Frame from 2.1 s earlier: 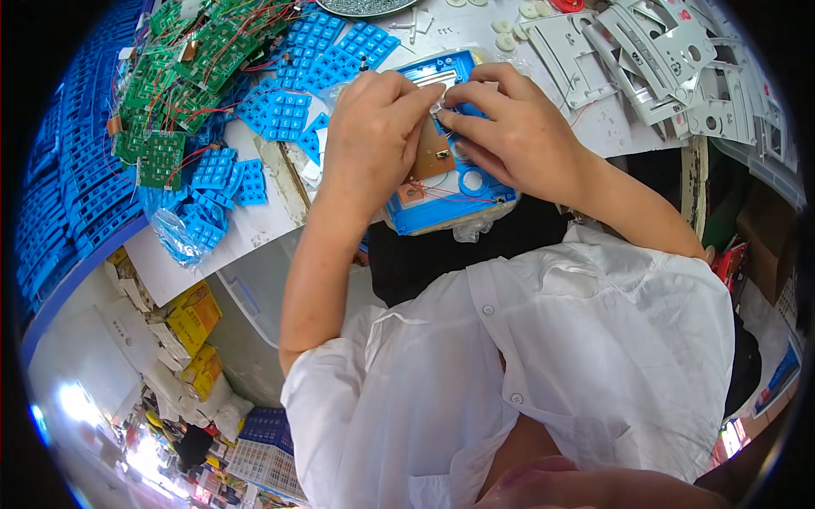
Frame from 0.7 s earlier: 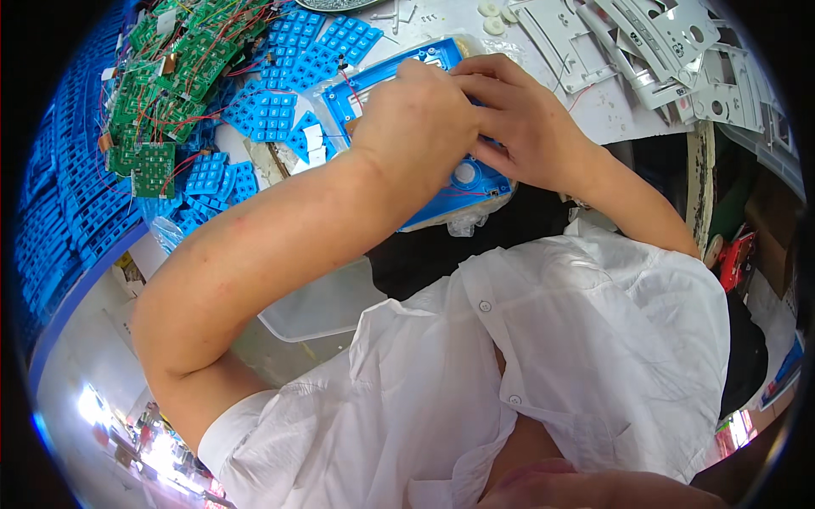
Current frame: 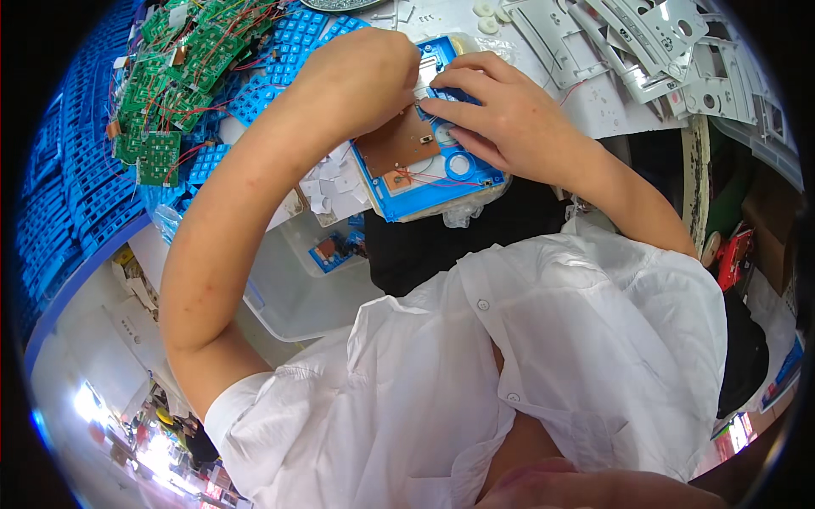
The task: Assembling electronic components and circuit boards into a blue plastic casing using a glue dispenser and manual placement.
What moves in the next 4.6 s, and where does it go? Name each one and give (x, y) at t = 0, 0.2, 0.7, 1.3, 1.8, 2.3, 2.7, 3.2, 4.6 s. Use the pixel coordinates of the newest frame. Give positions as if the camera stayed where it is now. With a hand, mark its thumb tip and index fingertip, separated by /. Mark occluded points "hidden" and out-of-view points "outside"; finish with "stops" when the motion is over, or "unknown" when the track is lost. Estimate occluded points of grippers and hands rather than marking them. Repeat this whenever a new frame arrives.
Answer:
left hand: (398, 91)/(394, 84) (397, 89)/(397, 85) (389, 88)/(387, 84) (401, 83)/(395, 77) (384, 64)/(382, 58) (355, 72)/(340, 65) (369, 83)/(362, 78) (380, 94)/(375, 85) (365, 97)/(357, 89)
right hand: (458, 129)/(433, 106) (458, 129)/(431, 106) (460, 133)/(429, 105) (460, 132)/(431, 101) (455, 133)/(428, 102) (375, 51)/(363, 39) (387, 66)/(367, 58) (427, 83)/(381, 69) (386, 66)/(375, 63)

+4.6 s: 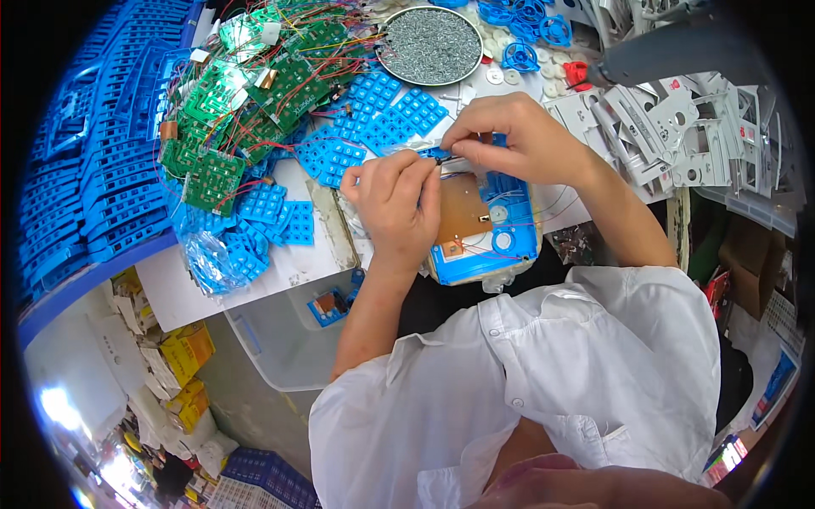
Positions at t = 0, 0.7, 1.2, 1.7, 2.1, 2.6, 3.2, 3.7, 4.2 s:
black plastic roller module: hidden hidden hidden outside (478, 198) (472, 212) (466, 208) (465, 209) (458, 215)
left hand: (433, 172)/(432, 164) (430, 172)/(426, 166) (445, 186)/(441, 179) (422, 174)/(418, 171) (408, 180)/(404, 175) (430, 193)/(428, 186) (432, 195)/(433, 190) (435, 200)/(432, 193) (430, 210)/(431, 201)
right hand: (462, 149)/(451, 143) (444, 134)/(441, 129) outside outside (486, 220)/(474, 167) (481, 219)/(471, 173) (482, 228)/(470, 182) (485, 226)/(462, 186) (490, 229)/(462, 198)

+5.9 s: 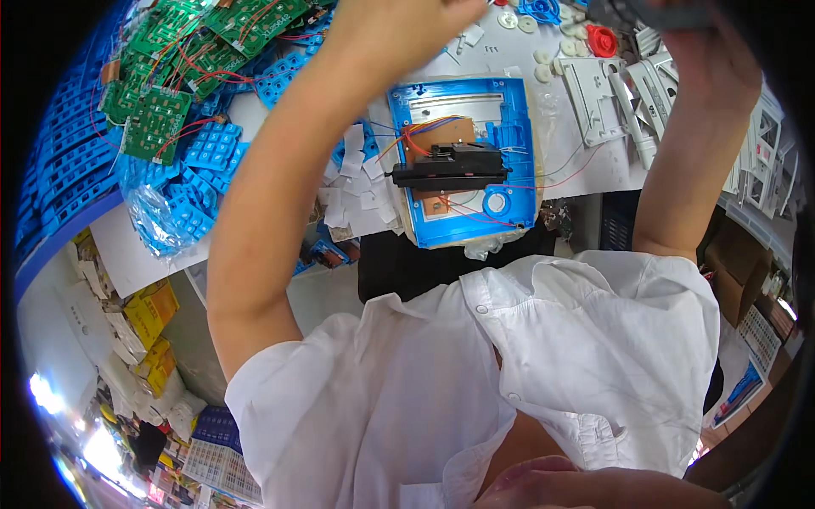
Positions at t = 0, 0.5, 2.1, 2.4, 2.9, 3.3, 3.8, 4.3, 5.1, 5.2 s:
black plastic roller module: (451, 169) (451, 169) (443, 170) (460, 148) (467, 118) (469, 108) (470, 102) (498, 97) stops
gray electric screwdriver: (662, 13) (698, 161) (629, 204) (693, 72) (732, 76) hidden hidden (703, 23) (716, 134) (719, 151)
left hand: (488, 7)/(464, 10) (448, 159)/(450, 147) (453, 195)/(428, 166) (456, 173)/(433, 133) (425, 102)/(406, 65) (437, 166)/(427, 107) (446, 127)/(437, 95) outside (493, 112)/(498, 103) (492, 126)/(499, 118)

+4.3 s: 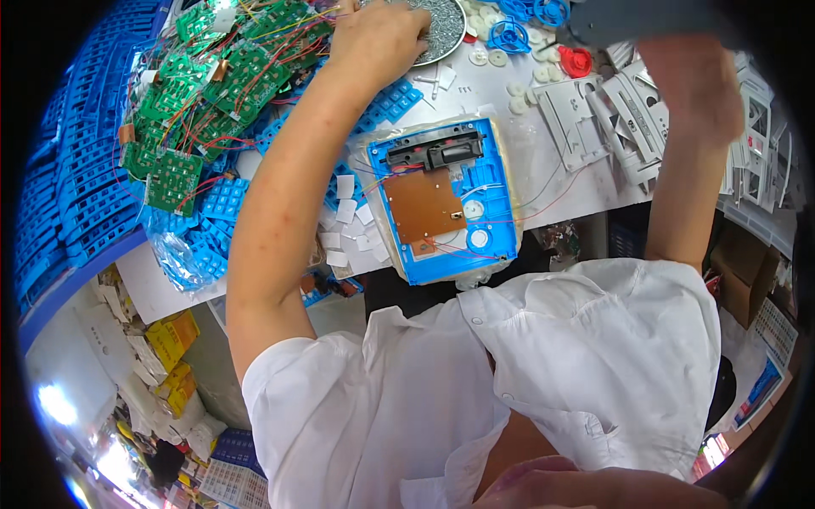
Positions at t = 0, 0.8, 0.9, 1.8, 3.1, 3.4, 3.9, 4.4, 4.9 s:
blue casing with brown circuit board: (443, 201) (443, 201) (443, 201) (443, 201) (327, 314) hidden hidden hidden hidden
gray electric screwdriver: (662, 18) (675, 146) (677, 164) (616, 86) hidden (682, 73) stops
blue round plastic knob: hidden hidden hidden hidden (508, 40) (486, 150) (472, 197) (472, 204) (469, 206)
left hand: (422, 35)/(413, 34) (461, 156)/(463, 149) (462, 170)/(465, 163) (455, 163)/(450, 151) (316, 332)/(311, 342) (317, 297)/(310, 294) (451, 230)/(459, 208) (456, 232)/(465, 218) (449, 242)/(475, 218)

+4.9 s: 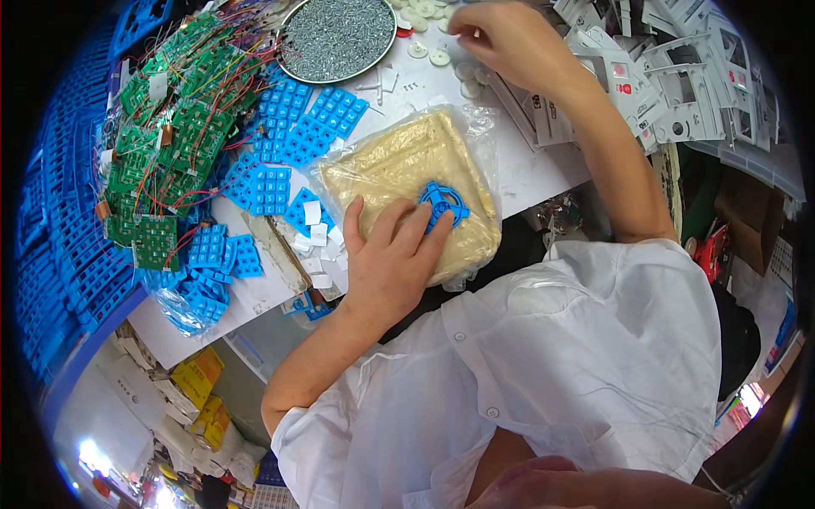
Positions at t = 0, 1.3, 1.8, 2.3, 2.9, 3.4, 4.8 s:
empty blue plastic casing: (143, 20) (143, 20) hidden (179, 132) (289, 155) (268, 172) (347, 174)
white printed faceplate: hidden (565, 91) (565, 117) (438, 206) (399, 188) (324, 181) (354, 228)
left hand: (429, 245)/(448, 217) (105, 69)/(101, 70) (145, 4)/(142, 3) (196, 239)/(189, 203) (338, 257)/(303, 228) (346, 263)/(318, 212) (334, 260)/(283, 220)
right hand: (466, 46)/(460, 33) (578, 54)/(552, 42) (572, 146)/(556, 128) (446, 101)/(387, 98) (429, 97)/(325, 88) (405, 170)/(416, 68) (397, 223)/(376, 179)

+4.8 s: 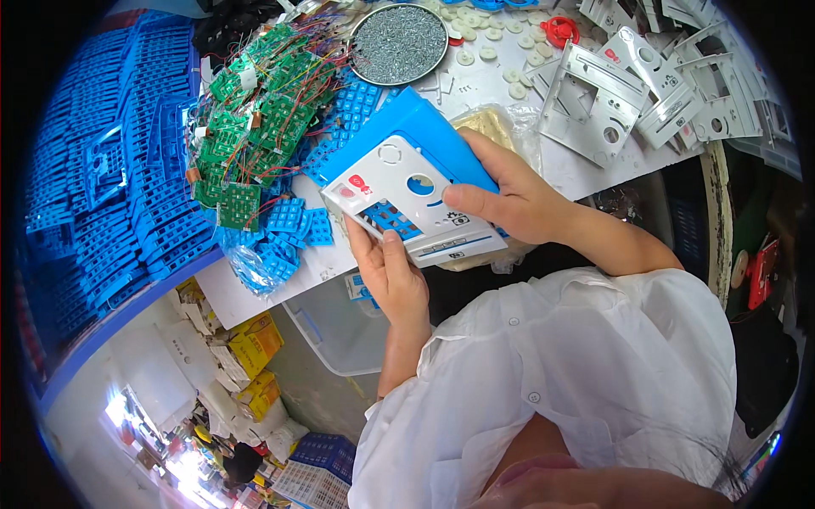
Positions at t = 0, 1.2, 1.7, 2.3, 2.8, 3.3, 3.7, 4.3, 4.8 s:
empty blue plastic casing: (407, 159) (409, 189) (407, 182) (425, 190) (425, 195) (421, 184) (434, 149) (426, 146) (415, 146)
white printed faceplate: (414, 206) (400, 237) (411, 236) (437, 239) (430, 242) (426, 208) (432, 158) (415, 160) (406, 161)
left hand: (394, 233)/(354, 196) (391, 251)/(350, 225) (390, 267)/(350, 237) (431, 269)/(407, 233) (398, 273)/(405, 253) (374, 241)/(385, 217) (393, 195)/(400, 176) (382, 193)/(397, 177) (377, 202)/(381, 174)
right hand: (443, 197)/(431, 164) (447, 254)/(428, 191) (448, 238)/(422, 176) (458, 238)/(434, 188) (463, 240)/(445, 194) (448, 194)/(424, 157) (459, 134)/(437, 116) (490, 182)/(448, 115) (488, 193)/(447, 115)

